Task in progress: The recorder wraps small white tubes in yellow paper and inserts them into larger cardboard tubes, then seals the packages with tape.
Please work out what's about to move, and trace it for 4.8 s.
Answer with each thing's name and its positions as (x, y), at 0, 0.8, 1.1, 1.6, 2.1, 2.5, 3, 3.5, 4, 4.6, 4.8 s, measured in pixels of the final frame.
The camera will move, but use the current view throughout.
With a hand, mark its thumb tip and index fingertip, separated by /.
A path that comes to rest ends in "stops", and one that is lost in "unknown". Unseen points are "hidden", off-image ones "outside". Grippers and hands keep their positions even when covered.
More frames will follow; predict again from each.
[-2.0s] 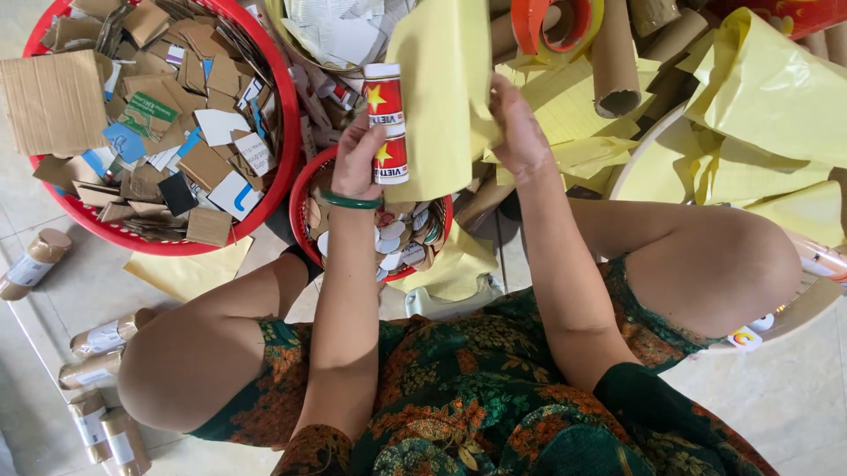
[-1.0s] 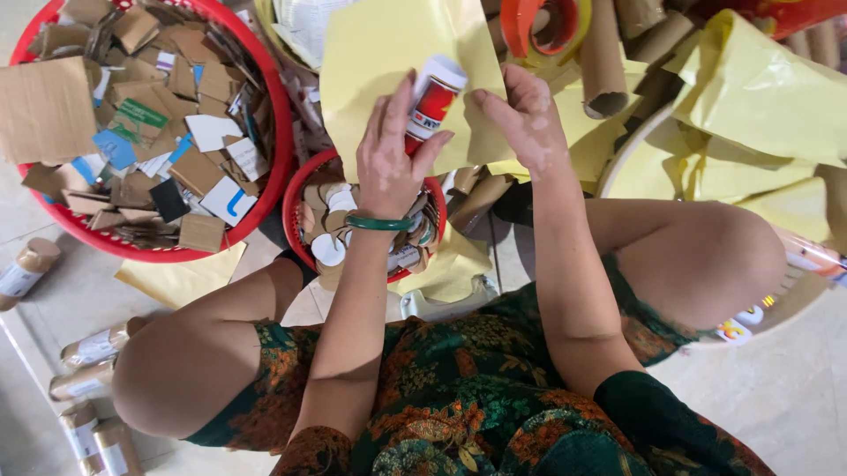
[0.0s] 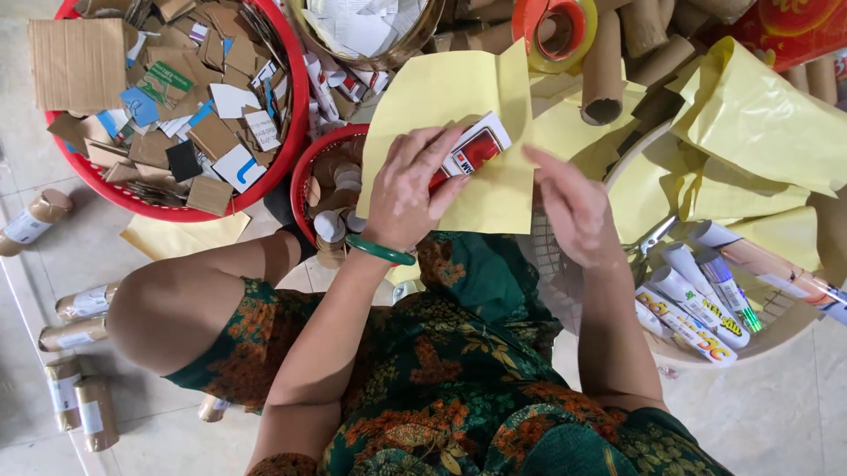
yellow wrapping paper sheet: (450, 132) (430, 160) (421, 154) (397, 105) (294, 96) (319, 91) (302, 127) (329, 126) (318, 125) (323, 132) (327, 135)
left hand: (462, 179)/(458, 125) (451, 198)/(438, 191) (452, 210)/(457, 179) (417, 156)/(381, 104) (296, 85)/(301, 62) (360, 104)/(342, 85) (307, 104)/(308, 100) (323, 99)/(331, 104) (327, 107)/(335, 116) (337, 116)/(343, 121) (327, 112)/(333, 117)
right hand: (550, 181)/(545, 133) (476, 176)/(490, 164) (470, 160)/(486, 137) (447, 156)/(457, 114) (412, 160)/(408, 114) (383, 178)/(392, 119) (400, 175)/(410, 154) (407, 167)/(406, 163) (396, 172)/(396, 147) (398, 158)/(402, 146) (393, 161)/(390, 147)

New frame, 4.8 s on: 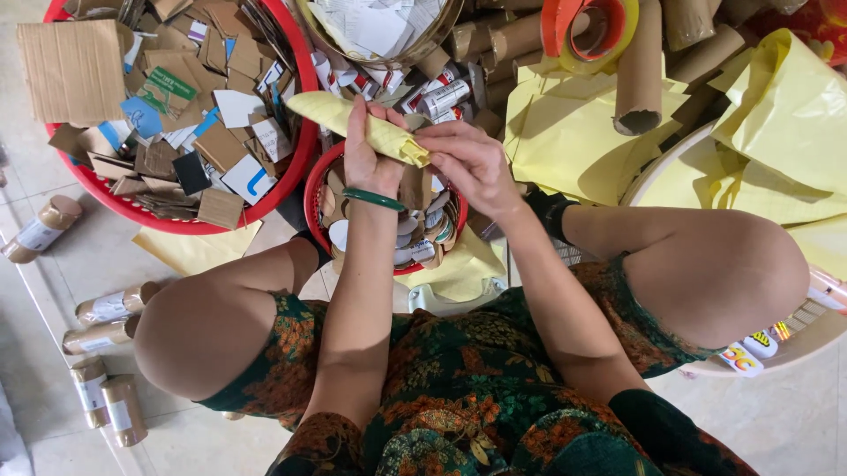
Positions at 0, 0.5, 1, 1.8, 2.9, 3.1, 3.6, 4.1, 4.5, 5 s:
yellow wrapping paper sheet: (360, 126) (368, 116) (318, 108) (382, 95) (451, 135) (457, 142) (457, 142) (457, 143) (449, 134) (512, 111)
brown cardboard tube: (416, 188) (416, 188) (416, 188) (420, 145) (456, 126) (461, 135) (460, 134) (465, 141) (459, 135) (491, 111)
left hand: (358, 101)/(363, 106) (381, 99)/(388, 110) (351, 96)/(351, 99) (428, 123)/(419, 115) (455, 142)/(446, 114) (462, 155)/(452, 122) (450, 161)/(444, 123) (443, 143)/(443, 132) (452, 143)/(448, 127) (419, 98)/(419, 78)
right hand: (432, 154)/(429, 139) (429, 171)/(437, 161) (436, 142)/(445, 136) (416, 174)/(425, 119) (448, 160)/(452, 123) (454, 160)/(456, 121) (462, 152)/(463, 140) (459, 146)/(469, 120) (460, 138)/(456, 126) (522, 106)/(514, 93)

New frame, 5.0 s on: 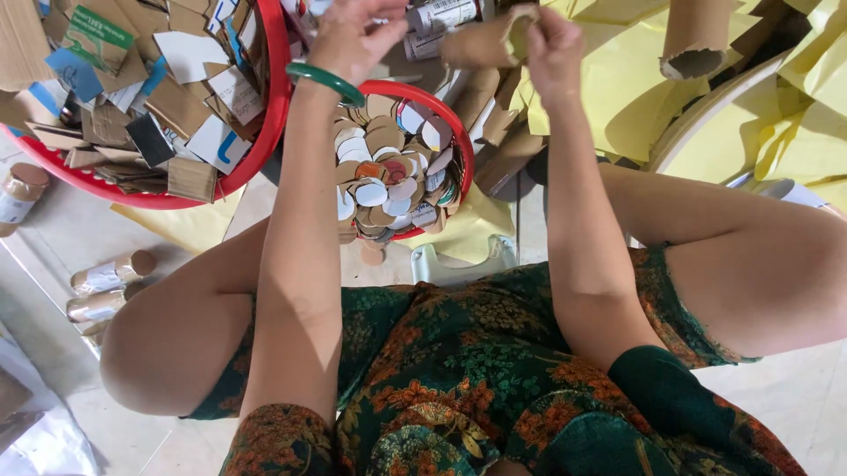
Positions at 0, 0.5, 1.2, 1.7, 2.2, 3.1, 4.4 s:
yellow wrapping paper sheet: (520, 36) (594, 22) (535, 32) (494, 39) (489, 65) (475, 47) (449, 90)
brown cardboard tube: (487, 42) (515, 18) (471, 47) (439, 77) (427, 123) (437, 119) (422, 102)
left hand: (401, 25)/outside outside (415, 78)/(389, 12) (426, 117)/(411, 50) (433, 151)/(406, 108) (444, 153)/(414, 109) (422, 128)/(406, 75)
right hand: (532, 28)/(522, 11) outside/(621, 23) (593, 29)/(601, 43) (503, 55)/(503, 28) (514, 39)/(521, 42) (475, 48)/outside (448, 83)/(460, 72)

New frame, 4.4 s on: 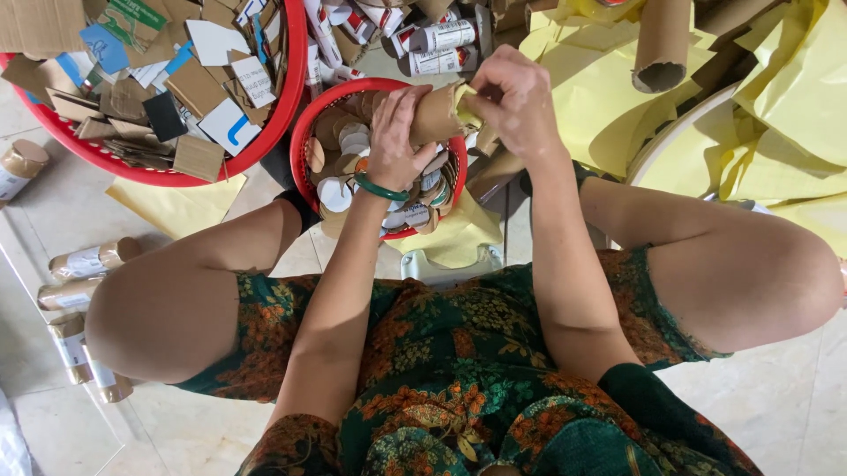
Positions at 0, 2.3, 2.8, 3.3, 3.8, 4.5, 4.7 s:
yellow wrapping paper sheet: (467, 104) (455, 69) (455, 69) hidden hidden hidden hidden
brown cardboard tube: (434, 116) (453, 80) (453, 80) (453, 80) (453, 80) (440, 69) (433, 73)
orange tape dispenser with tape roll: hidden hidden (583, 26) (575, 35) (550, 55) (518, 78) (509, 83)
round white cardboard cap: hidden hidden (419, 120) (451, 65) (454, 68) hidden hidden
left hand: (434, 141)/(424, 89) (432, 138)/(419, 113) (432, 163)/(423, 131) (443, 94)/(437, 51) (454, 92)/(438, 51) (442, 10)/(459, 22) (442, 37)/(451, 38)

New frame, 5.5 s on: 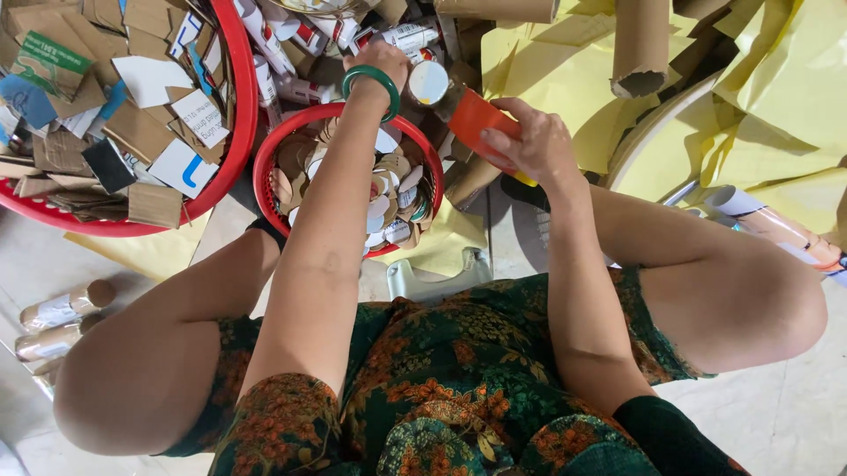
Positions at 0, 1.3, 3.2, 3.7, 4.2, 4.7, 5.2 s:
brown cardboard tube: (431, 95) (418, 90) (371, 55) (353, 30) (376, 65) (429, 47) (322, 83)
orange tape dispenser with tape roll: (487, 128) (504, 98) (465, 100) (406, 151) (409, 172) stops
round white cardboard cap: (427, 82) (420, 82) hidden (275, 18) (311, 30) outside outside
left hand: (401, 62)/(404, 57) (428, 47)/(428, 25) (360, 5)/outside (301, 0)/outside (337, 14)/(326, 8) (443, 4)/outside (315, 56)/(301, 36)
right hand: (481, 136)/(497, 102) (528, 119)/(528, 82) (469, 127)/(487, 85) (393, 197)/(386, 139) (408, 152)/(430, 124) (428, 120)/(469, 63) outside

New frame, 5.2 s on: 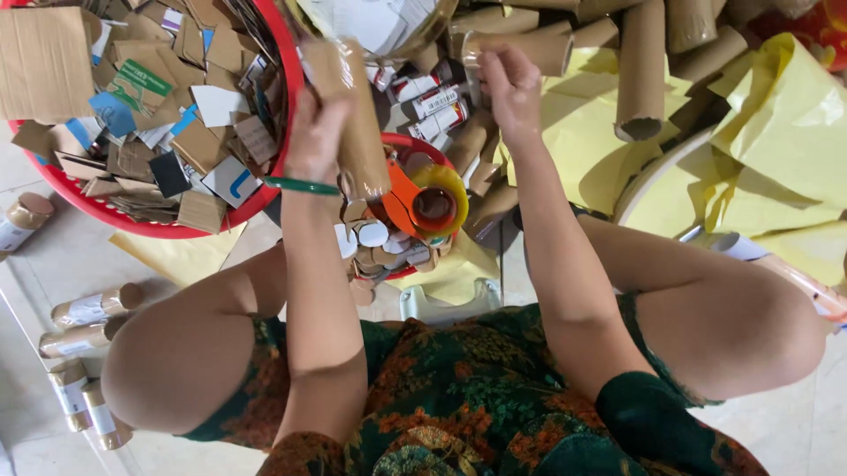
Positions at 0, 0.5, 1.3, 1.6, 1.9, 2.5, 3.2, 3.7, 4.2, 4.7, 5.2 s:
brown cardboard tube: (351, 119) (347, 161) hidden hidden hidden hidden hidden hidden hidden (338, 170) hidden
round white cardboard cap: (331, 46) (342, 107) hidden hidden hidden hidden hidden hidden hidden hidden hidden
white shipping label: hidden hidden (370, 99) (356, 109) (339, 115) (344, 126) (345, 131) (390, 127) (392, 125) (305, 103) (376, 114)
label backing paper: hidden hidden hidden hidden hidden hidden hidden hidden (433, 103) (466, 104) hidden
left hand: (350, 96)/(338, 79) (363, 157)/(327, 135) (408, 170)/(389, 111) (367, 119)/(365, 93) (343, 114)/(339, 89) (346, 123)/(354, 102) (349, 122)/(357, 105) (389, 144)/(386, 126) (377, 125)/(382, 124) (252, 113)/(256, 104) (373, 132)/(380, 121)
right hand: (487, 51)/(478, 48) (435, 23)/(432, 5) (384, 118)/(391, 71) (388, 140)/(391, 127) (414, 131)/(410, 124) (417, 148)/(413, 146) (411, 158)/(412, 154) (416, 141)/(418, 139) (424, 138)/(425, 137) (507, 105)/(512, 102) (408, 146)/(403, 118)

